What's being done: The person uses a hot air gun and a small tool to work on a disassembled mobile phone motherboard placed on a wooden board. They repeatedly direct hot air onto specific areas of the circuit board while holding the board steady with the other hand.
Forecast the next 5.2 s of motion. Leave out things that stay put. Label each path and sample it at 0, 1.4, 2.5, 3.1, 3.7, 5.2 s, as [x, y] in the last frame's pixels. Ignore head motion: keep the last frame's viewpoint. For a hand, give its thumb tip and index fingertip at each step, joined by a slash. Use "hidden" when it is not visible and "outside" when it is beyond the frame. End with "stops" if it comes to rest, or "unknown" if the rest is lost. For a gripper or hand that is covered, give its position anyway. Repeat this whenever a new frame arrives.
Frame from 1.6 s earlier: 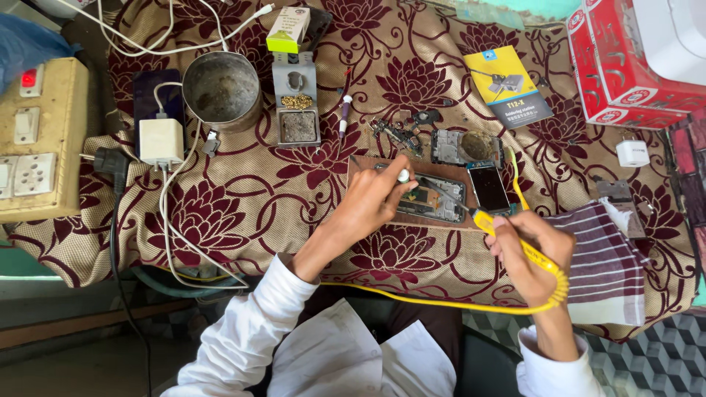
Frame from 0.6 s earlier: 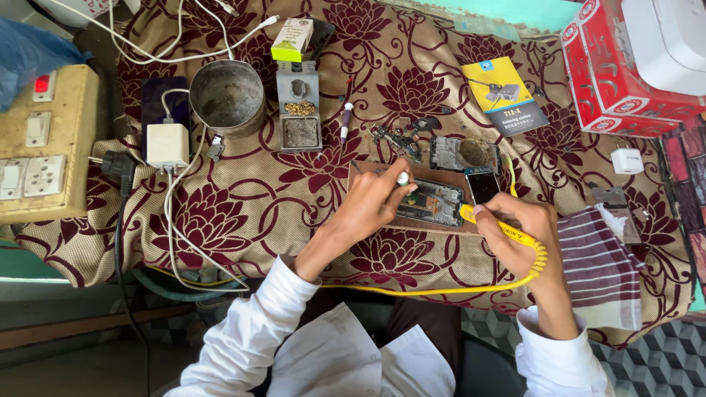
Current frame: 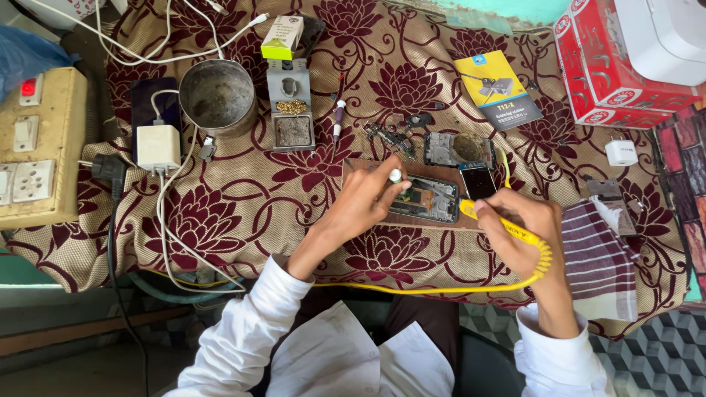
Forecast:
yellow soldering iron: [492, 219] [489, 240] [479, 245] [451, 271] [447, 272] [431, 271]
left hand: [405, 186]/[401, 175] [405, 177]/[401, 167] [406, 178]/[402, 165] [405, 181]/[404, 162] stops
right hand: [481, 205]/[484, 212] [480, 225]/[487, 235] [469, 237]/[473, 241] [446, 277]/[445, 256] [440, 267]/[440, 258] [423, 266]/[428, 256]

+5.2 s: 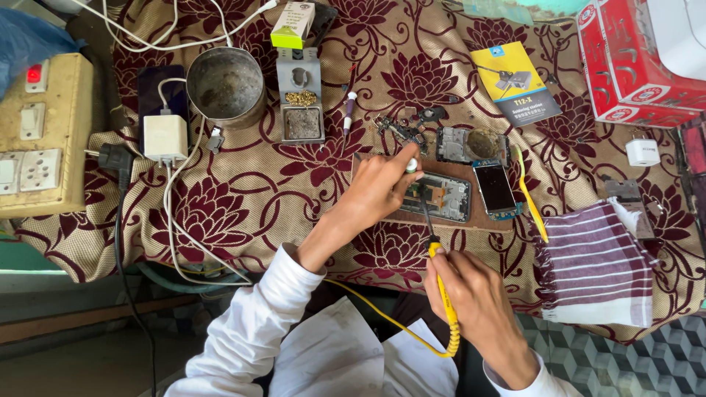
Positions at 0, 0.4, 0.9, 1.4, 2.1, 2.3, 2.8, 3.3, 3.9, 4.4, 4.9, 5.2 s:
yellow soldering iron: [440, 273] [446, 277] [476, 258] [466, 260] [479, 251] [476, 251] [486, 248] [479, 255] [500, 231] [505, 229] [502, 228] [508, 235]
small green screwdriver with white cap: [411, 168] [412, 168] [413, 169] [413, 165] [416, 163] [415, 163] [415, 164] [413, 165] [413, 168] [398, 165] [396, 176] [388, 169]
left hand: [416, 176]/[416, 157] [414, 177]/[417, 157] [414, 177]/[419, 152] [413, 176]/[419, 151] [414, 175]/[421, 142] [415, 174]/[421, 142] [415, 174]/[421, 145] [415, 173]/[420, 148] [412, 178]/[418, 152] [408, 171]/[404, 167] [410, 181]/[404, 177] [401, 174]/[394, 169]
right hand: [432, 269]/[437, 259] [438, 269]/[442, 264] [472, 246]/[474, 256] [457, 254]/[463, 259] [467, 245]/[472, 245] [462, 248]/[468, 246] [479, 236]/[483, 252] [467, 249]/[471, 252] [489, 221]/[487, 225] [491, 221]/[492, 226] [490, 219]/[489, 224] [497, 225]/[498, 229]

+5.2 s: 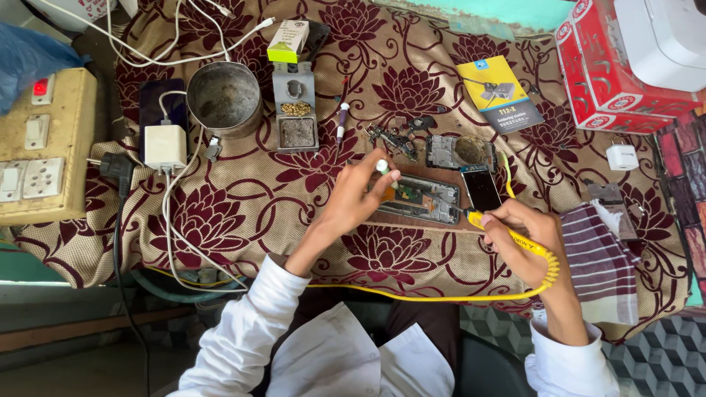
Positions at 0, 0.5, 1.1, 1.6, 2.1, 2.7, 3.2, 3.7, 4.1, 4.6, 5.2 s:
yellow soldering iron: [500, 230] [492, 238] [492, 237] [491, 238] [487, 240] [488, 228] [490, 237] [491, 242] [485, 251] [476, 256] [476, 248]
small green screwdriver with white cap: [384, 170] [389, 173] [393, 172] [397, 171] [397, 178] [394, 183] [385, 177] [381, 175] [388, 177] [401, 179] [399, 177]
left hand: [396, 174]/[389, 169] [401, 177]/[395, 174] [404, 177]/[395, 171] [403, 176]/[397, 167] [404, 182]/[399, 170] [406, 187]/[399, 179] [398, 181]/[389, 175] [394, 177]/[387, 173] [400, 180]/[392, 173] stops
right hand: [488, 221]/[490, 225] [483, 230]/[483, 236] [483, 229]/[485, 235] [480, 229]/[483, 234] [478, 230]/[482, 235] [479, 217]/[481, 221] [480, 228]/[482, 232] [482, 232]/[483, 235] [476, 242]/[479, 245] [467, 246]/[471, 252] [467, 236]/[475, 252]

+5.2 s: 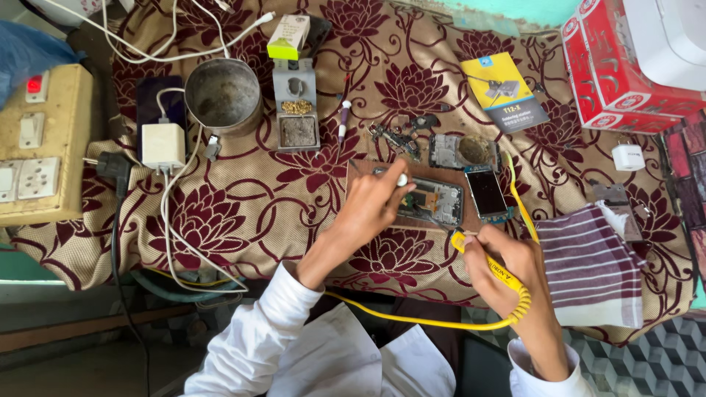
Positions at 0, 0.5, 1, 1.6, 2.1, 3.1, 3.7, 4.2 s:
yellow soldering iron: [479, 256] [471, 253] [481, 267] [479, 265] [501, 233] [507, 227] [503, 234] [509, 226]
right hand: [470, 244]/[479, 260] [457, 247]/[460, 251] [472, 256]/[477, 259] [470, 257]/[476, 258] [492, 222]/[494, 241] [500, 215]/[496, 231] [492, 228]/[491, 238] [502, 213]/[498, 231]

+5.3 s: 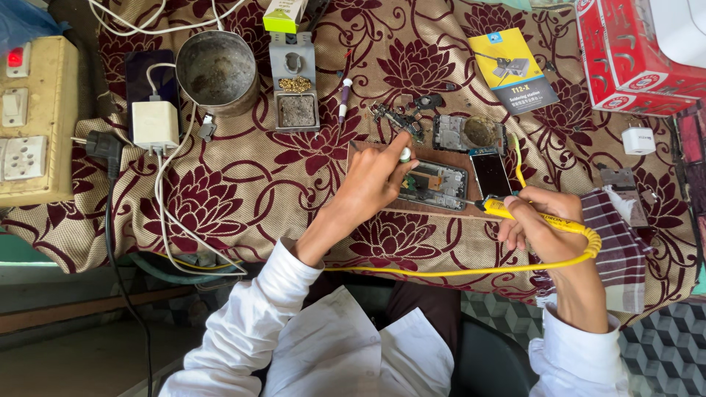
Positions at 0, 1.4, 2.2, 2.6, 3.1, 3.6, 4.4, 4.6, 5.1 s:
yellow soldering iron: [516, 214] [512, 222] [515, 230] [512, 230] stops
right hand: [510, 202]/[504, 216] [503, 217]/[504, 229] [507, 223]/[504, 228] [504, 224]/[502, 231] [502, 217]/[502, 236] [495, 228]/[492, 224] stops

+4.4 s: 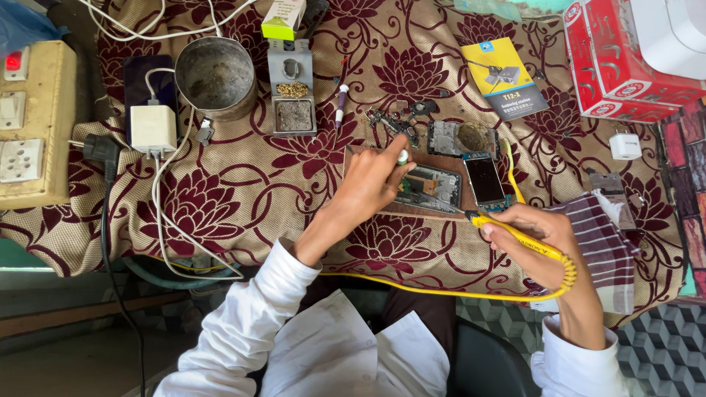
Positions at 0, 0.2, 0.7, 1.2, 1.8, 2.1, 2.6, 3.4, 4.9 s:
right hand: [490, 230]/[488, 228] [493, 229]/[492, 231] [493, 229]/[489, 229] [505, 219]/[499, 219] [493, 226]/[489, 227] [496, 222]/[491, 230] [484, 225]/[482, 232] [499, 213]/[496, 233] [493, 221]/[489, 222]

